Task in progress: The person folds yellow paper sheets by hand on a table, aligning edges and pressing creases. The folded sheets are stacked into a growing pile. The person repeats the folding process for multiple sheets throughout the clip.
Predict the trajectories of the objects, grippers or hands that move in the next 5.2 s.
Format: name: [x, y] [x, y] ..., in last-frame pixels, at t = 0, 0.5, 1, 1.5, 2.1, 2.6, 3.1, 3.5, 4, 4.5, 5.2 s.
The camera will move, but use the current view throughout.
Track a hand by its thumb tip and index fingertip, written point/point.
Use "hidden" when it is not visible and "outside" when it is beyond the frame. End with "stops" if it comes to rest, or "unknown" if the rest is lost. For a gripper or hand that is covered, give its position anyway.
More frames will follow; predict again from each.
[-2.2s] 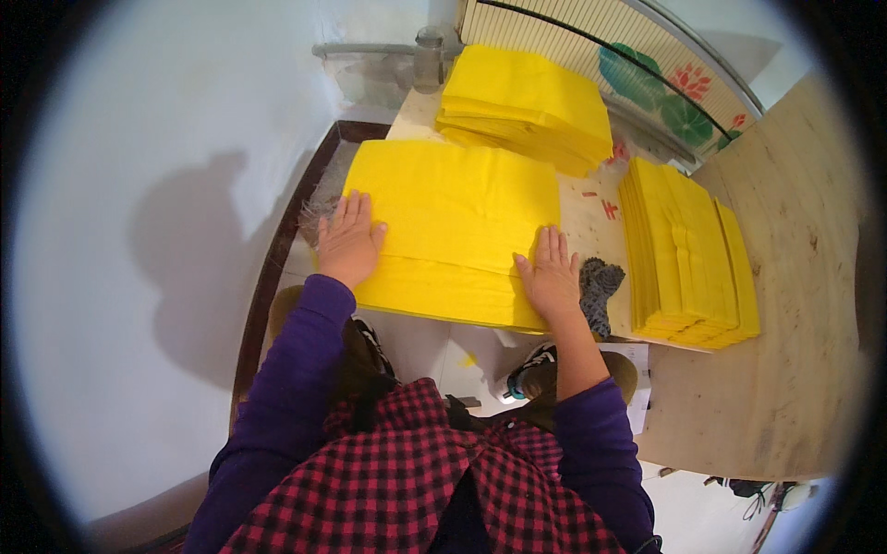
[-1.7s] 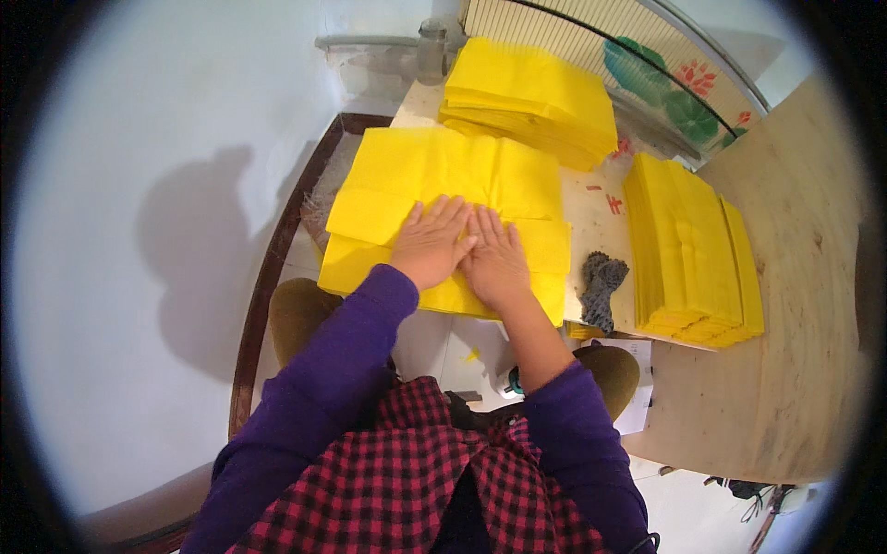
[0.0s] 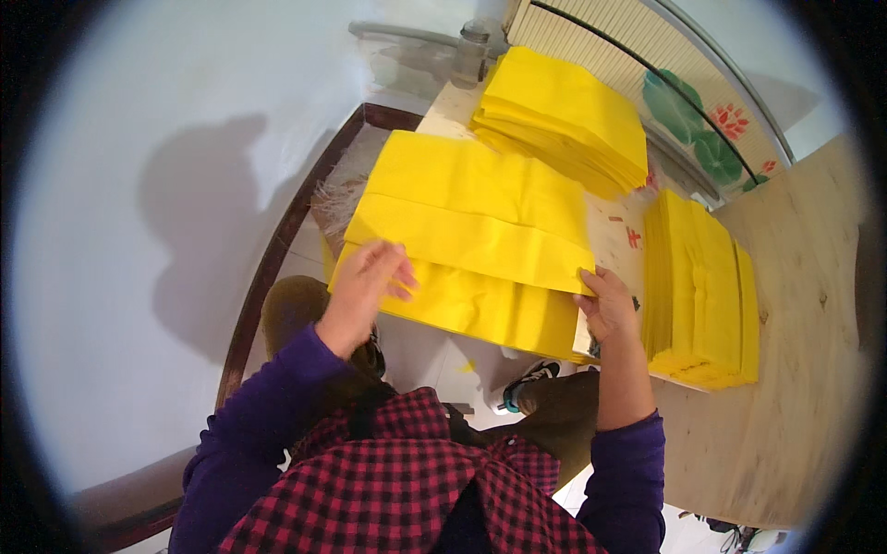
bunch of yellow paper sheets: [474, 215] [480, 217] [482, 224] [481, 215] [478, 218] [479, 216] [476, 222] [479, 220] [477, 228] [472, 235] [465, 239]
left hand: [389, 247]/[395, 244] [361, 210]/[375, 208] [398, 169]/[403, 169] [394, 171]/[402, 160] [394, 159]/[393, 162] [387, 160]/[389, 160] [384, 164]/[390, 161] [376, 168]/[384, 168] [376, 182]/[382, 175] [373, 192]/[376, 185] [377, 196]/[378, 187]
right hand: [584, 268]/[580, 264] [585, 284]/[587, 278] [586, 241]/[588, 239] [579, 226]/[582, 220] [581, 220]/[586, 221] [583, 223]/[589, 219] [587, 230]/[587, 224] [587, 243]/[584, 231] [586, 252]/[585, 241] [579, 266]/[581, 255] [581, 272]/[581, 263]

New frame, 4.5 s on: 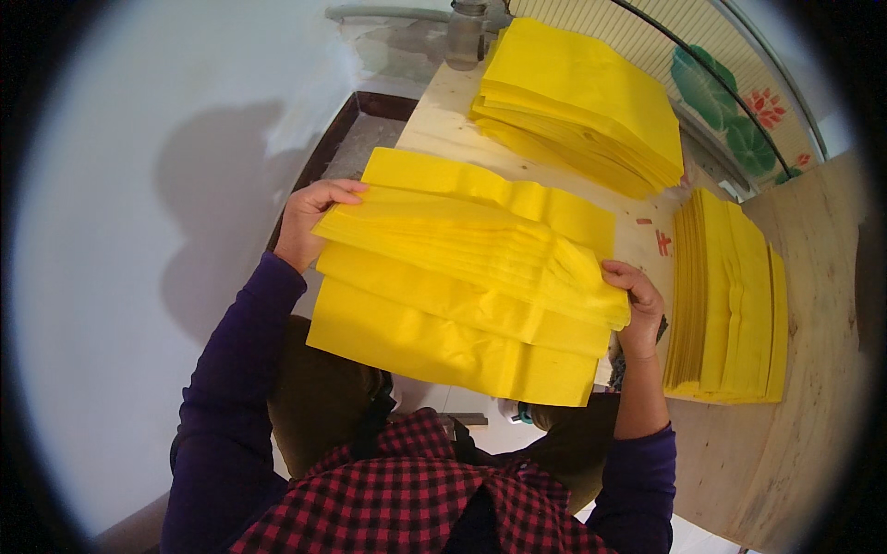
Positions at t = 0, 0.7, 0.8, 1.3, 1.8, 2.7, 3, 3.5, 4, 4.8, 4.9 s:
bunch of yellow paper sheets: [475, 260] [467, 264] [465, 266] [476, 260] [462, 255] [462, 250] [466, 252] [470, 255] [468, 254] [459, 253] [459, 255]
right hand: [603, 289]/[607, 277] [605, 294]/[606, 285] [605, 295]/[605, 287] [622, 253]/[610, 231] [513, 293]/[536, 231] [392, 317]/[419, 260] [439, 290]/[481, 277] [558, 307]/[582, 283] [611, 278]/[624, 244] [520, 288]/[537, 246] [523, 282]/[542, 240]

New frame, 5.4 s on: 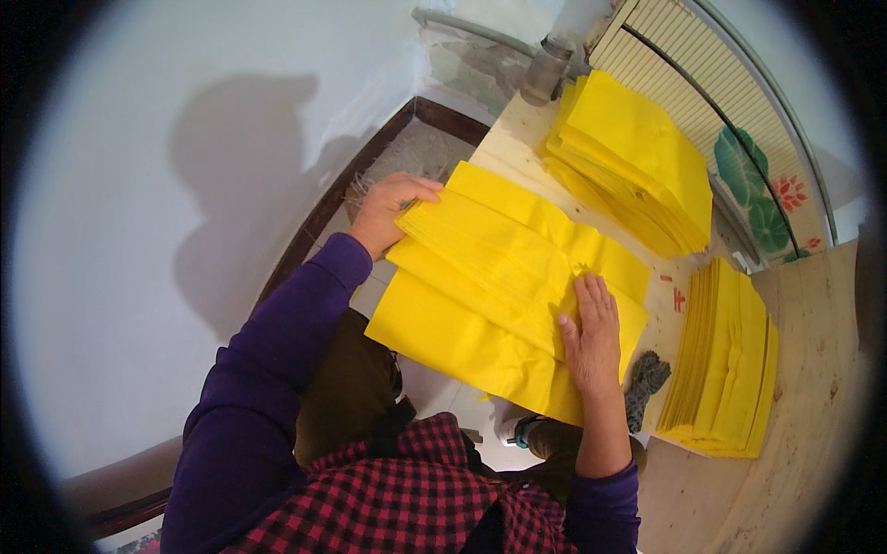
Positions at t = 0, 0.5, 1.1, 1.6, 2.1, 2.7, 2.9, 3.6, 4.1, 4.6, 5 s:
left hand: [431, 214]/[435, 199] [427, 187]/[428, 185] [424, 168]/[431, 159] [442, 201]/[442, 184] [426, 201]/[430, 193] [580, 308]/[586, 266] [541, 281]/[542, 235] [514, 255]/[518, 209] unknown
right hand: [560, 316]/[581, 282] [557, 318]/[581, 282] [575, 312]/[600, 279] [565, 308]/[590, 268] [557, 315]/[589, 276] stops

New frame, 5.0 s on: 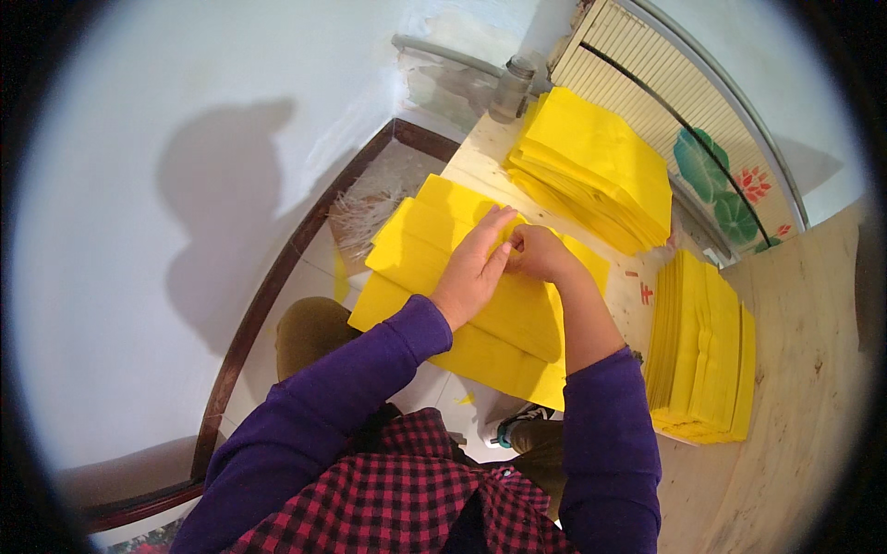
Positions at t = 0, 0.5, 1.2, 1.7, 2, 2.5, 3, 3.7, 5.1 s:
bunch of yellow paper sheets: [478, 274] [518, 260] [703, 279] [768, 320] [758, 311] [762, 284] [723, 253] [684, 245] [704, 260]
left hand: [507, 247]/[510, 210] [459, 261]/[451, 219] [710, 297]/[713, 249] [771, 330]/[780, 305] [787, 306]/[791, 285] [794, 290]/[803, 264] [757, 248]/[764, 231] [704, 233]/[711, 221] [696, 267]/[696, 254]
right hand: [498, 266]/[512, 248] [541, 250]/[538, 237] [716, 321]/[726, 282] [763, 334]/[768, 317] [745, 334]/[750, 318] [687, 342]/[688, 324] [653, 324]/[654, 314] [634, 313]/[639, 307] [680, 291]/[681, 282]

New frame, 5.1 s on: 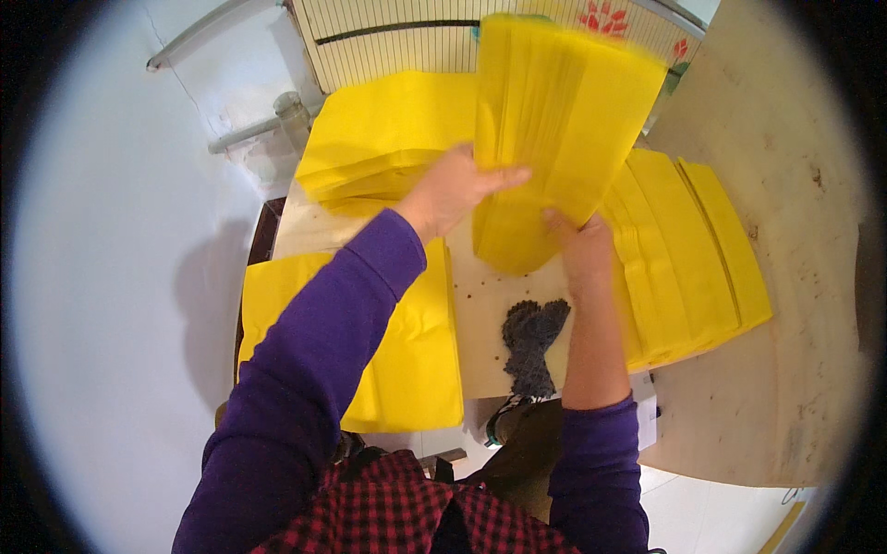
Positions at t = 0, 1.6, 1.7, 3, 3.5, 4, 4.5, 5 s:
bunch of yellow paper sheets: [547, 152] [395, 340] [395, 341] [394, 349] [392, 349] [390, 351] [395, 346] [405, 367]
left hand: [525, 173]/[528, 154] [348, 288]/[332, 260] [349, 286]/[331, 253] [418, 289]/[412, 252] [424, 303]/[415, 254] [419, 258]/[406, 226] [361, 218]/[348, 188] [320, 360]/[336, 353]
right hand: [545, 208]/[547, 195] [421, 346]/[433, 324] [421, 347]/[432, 324] [423, 353]/[433, 328] [419, 361]/[432, 331] [416, 367]/[433, 332] [418, 361]/[431, 326] [427, 367]/[419, 347]

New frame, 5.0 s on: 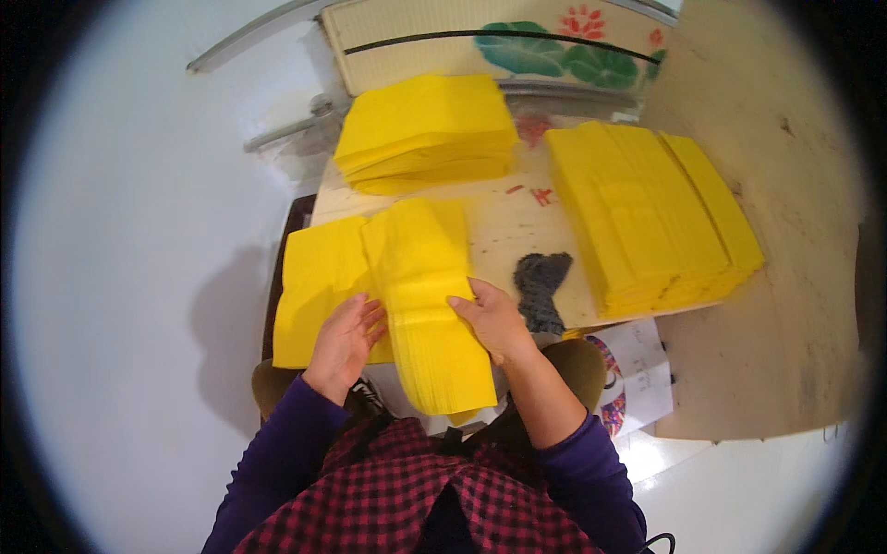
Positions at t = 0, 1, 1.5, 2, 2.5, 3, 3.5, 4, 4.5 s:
bunch of yellow paper sheets: [430, 302] [487, 276] [542, 215] [640, 196] [684, 190] [665, 207] stops
left hand: [356, 296]/[369, 294] [416, 196]/[432, 185] [476, 140]/[486, 126] [600, 122]/[600, 116] [654, 122]/[653, 121] [639, 142]/[638, 141] [617, 136]/[618, 132] [625, 133]/[627, 126] [622, 132]/[605, 112]
right hand: [449, 299]/[441, 286] [534, 282]/[522, 250] [608, 307]/[600, 287] [697, 290]/[700, 279] [730, 238]/[729, 230] [712, 248]/[711, 243] [713, 253]/[712, 246] [712, 261]/[711, 254] [708, 266]/[710, 256]

